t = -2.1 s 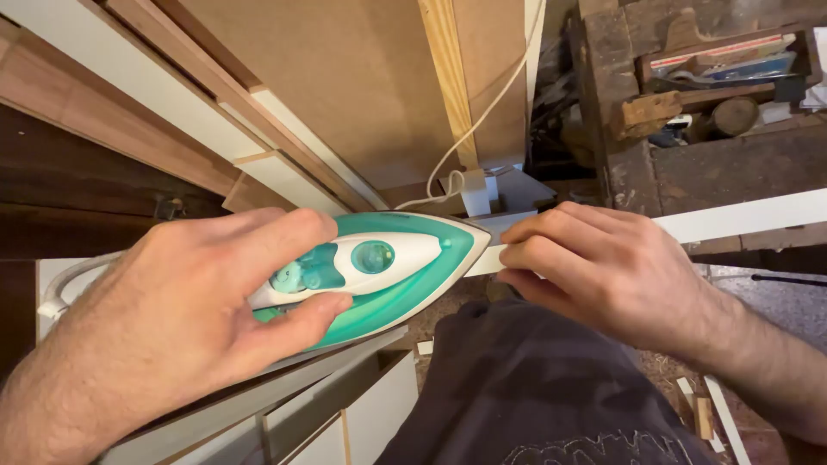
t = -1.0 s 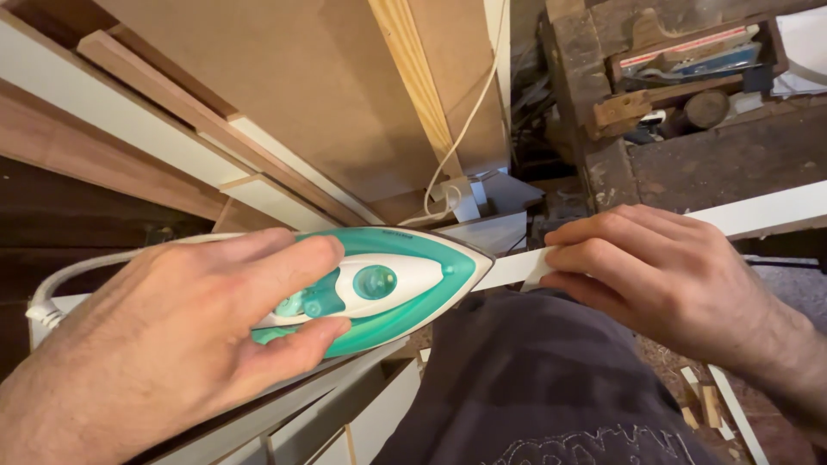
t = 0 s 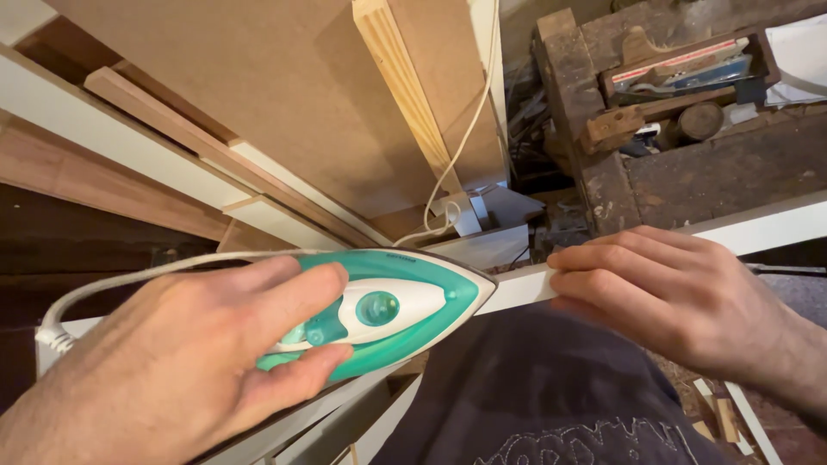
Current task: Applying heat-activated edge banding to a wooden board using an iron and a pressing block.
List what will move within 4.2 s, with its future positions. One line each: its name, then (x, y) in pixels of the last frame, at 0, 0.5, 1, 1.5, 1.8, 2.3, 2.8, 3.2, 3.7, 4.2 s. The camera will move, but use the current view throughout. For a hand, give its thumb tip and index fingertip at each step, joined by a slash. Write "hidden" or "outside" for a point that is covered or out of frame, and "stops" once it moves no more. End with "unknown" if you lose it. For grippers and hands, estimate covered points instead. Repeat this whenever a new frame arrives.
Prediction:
teal and white clothes iron: (295, 324) (318, 316) (347, 304) (362, 298) (369, 296) (375, 293) (386, 293) (406, 290) (438, 281) (469, 272)
left hand: (341, 357)/(312, 321) (366, 359)/(342, 319) (387, 348)/(370, 304) (394, 344)/(386, 298) (399, 345)/(396, 295) (414, 347)/(398, 296) (411, 342)/(421, 284) (441, 339)/(441, 283) (478, 323)/(479, 272) (506, 310)/(508, 263)
right hand: (551, 304)/(564, 280) (560, 307)/(567, 277) (597, 289)/(604, 264) (618, 276)/(626, 250) (622, 272)/(623, 246) (632, 271)/(639, 237) (645, 275)/(648, 237) (658, 274)/(662, 237) (687, 274)/(690, 235) (716, 267)/(719, 228)

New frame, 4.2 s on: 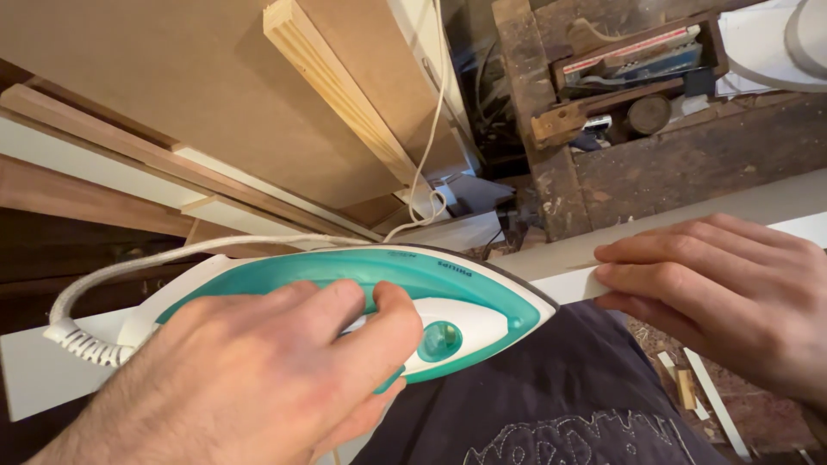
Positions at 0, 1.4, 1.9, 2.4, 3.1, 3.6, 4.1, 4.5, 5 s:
teal and white clothes iron: (344, 328) (268, 354) (244, 361) (252, 361) (305, 346) (345, 331) (366, 327) (397, 320) (462, 294)
left hand: (385, 364)/(382, 318) (305, 396)/(309, 335) (284, 407)/(285, 342) (294, 391)/(291, 337) (295, 392)/(336, 344) (328, 374)/(377, 332) (368, 351)/(402, 330) (380, 335)/(430, 312) (452, 302)/(489, 283)
right hand: (600, 313)/(604, 274) (616, 306)/(617, 273) (613, 308)/(611, 269) (615, 309)/(618, 271) (617, 305)/(619, 269) (635, 301)/(637, 265) (644, 300)/(642, 268) (674, 297)/(676, 264) (734, 281)/(738, 242)

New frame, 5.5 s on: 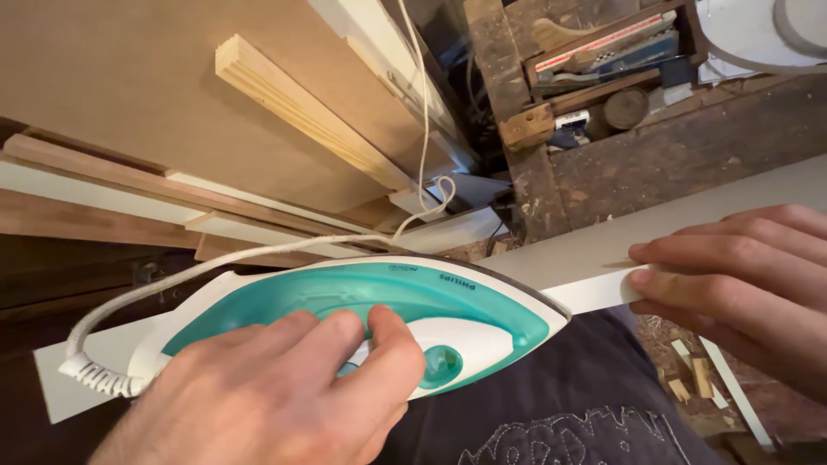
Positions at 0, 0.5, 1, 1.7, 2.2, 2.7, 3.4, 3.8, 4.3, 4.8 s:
teal and white clothes iron: (350, 346) (376, 351) (417, 343) (500, 330) (520, 328) (480, 334) (516, 338) (571, 345) (609, 333) (663, 329)
left hand: (341, 362)/(380, 334) (387, 371)/(408, 330) (432, 367)/(455, 328) (490, 343)/(538, 312) (529, 328)/(553, 308) (542, 373)/(504, 326) (595, 374)/(546, 332) (647, 372)/(596, 339) (667, 361)/(634, 334) (721, 363)/(692, 336)
right hand: (635, 316)/(630, 277) (738, 326)/(699, 279) (790, 292)/(801, 265) outside outside (795, 290)/(818, 258) outside outside outside outside

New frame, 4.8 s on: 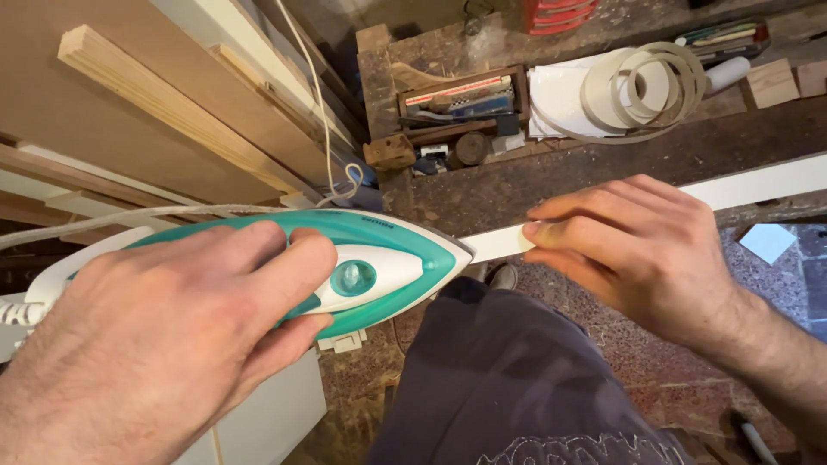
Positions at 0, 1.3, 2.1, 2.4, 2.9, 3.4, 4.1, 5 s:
teal and white clothes iron: (261, 289) (322, 270) (358, 260) (387, 259) (407, 260) (418, 255) (447, 249) (496, 239)
left hand: (312, 317)/(274, 295) (371, 294)/(346, 262) (410, 286)/(391, 257) (438, 284)/(418, 246) (455, 288)/(431, 246) (464, 291)/(436, 251) (492, 285)/(465, 244) (537, 280)/(517, 232)
right hand: (521, 259)/(535, 237) (575, 239)/(578, 220) (623, 229)/(640, 205) (663, 223)/(684, 206) (682, 223)/(706, 198) (693, 219)/(710, 198) (723, 213)/(740, 191) (764, 203)/(786, 180)

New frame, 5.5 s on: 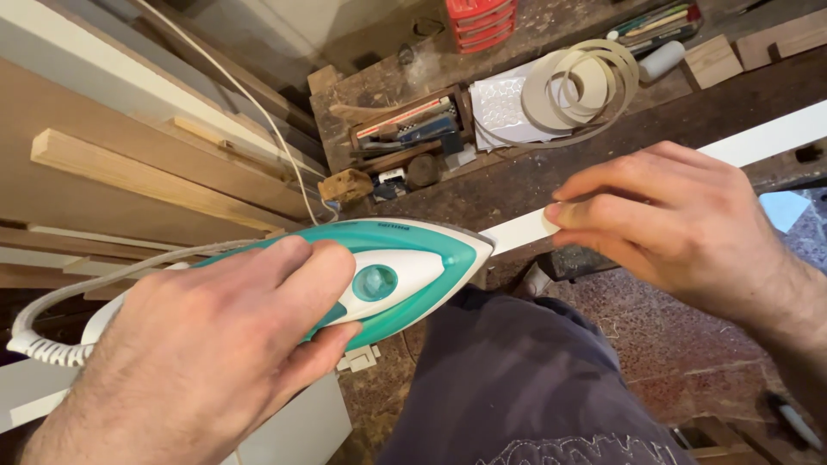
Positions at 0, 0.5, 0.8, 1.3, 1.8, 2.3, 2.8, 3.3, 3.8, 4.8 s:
teal and white clothes iron: (291, 304) (310, 293) (327, 286) (353, 274) (370, 268) (416, 247) (430, 246) (449, 245) (471, 235) (535, 207)
left hand: (343, 326)/(307, 294) (364, 315)/(329, 286) (380, 310)/(344, 280) (402, 300)/(367, 269) (418, 288)/(397, 249) (466, 254)/(438, 239) (483, 250)/(441, 238) (502, 257)/(464, 231) (521, 256)/(487, 216) (579, 235)/(561, 181)
right hand: (552, 237)/(558, 216) (577, 223)/(581, 207) (587, 232)/(591, 199) (637, 205)/(636, 188) (661, 191)/(668, 177) (763, 155)/(768, 134) (801, 144)/(812, 117) (817, 144)/(824, 118) outside outside

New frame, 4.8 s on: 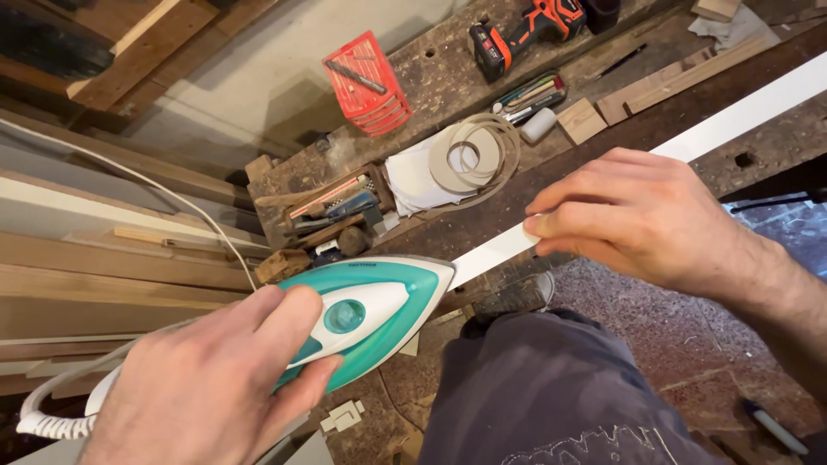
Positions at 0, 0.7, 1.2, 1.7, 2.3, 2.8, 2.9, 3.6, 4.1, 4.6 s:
teal and white clothes iron: (273, 353) (302, 335) (328, 318) (362, 299) (398, 285) (417, 278) (426, 275) (424, 291) (436, 268) (507, 218)
left hand: (324, 363)/(295, 328) (356, 346)/(322, 315) (380, 333)/(349, 300) (403, 304)/(390, 263) (455, 304)/(418, 265) (467, 297)/(433, 261) (477, 293)/(443, 260) (451, 244)/(480, 230) (509, 258)/(502, 236) (573, 235)/(539, 206)
right hand: (532, 249)/(535, 229) (586, 227)/(597, 204) (606, 217)/(613, 191) (614, 215)/(627, 191) (658, 195)/(654, 168) (696, 163)/(698, 155) (696, 168)/(707, 152) unknown

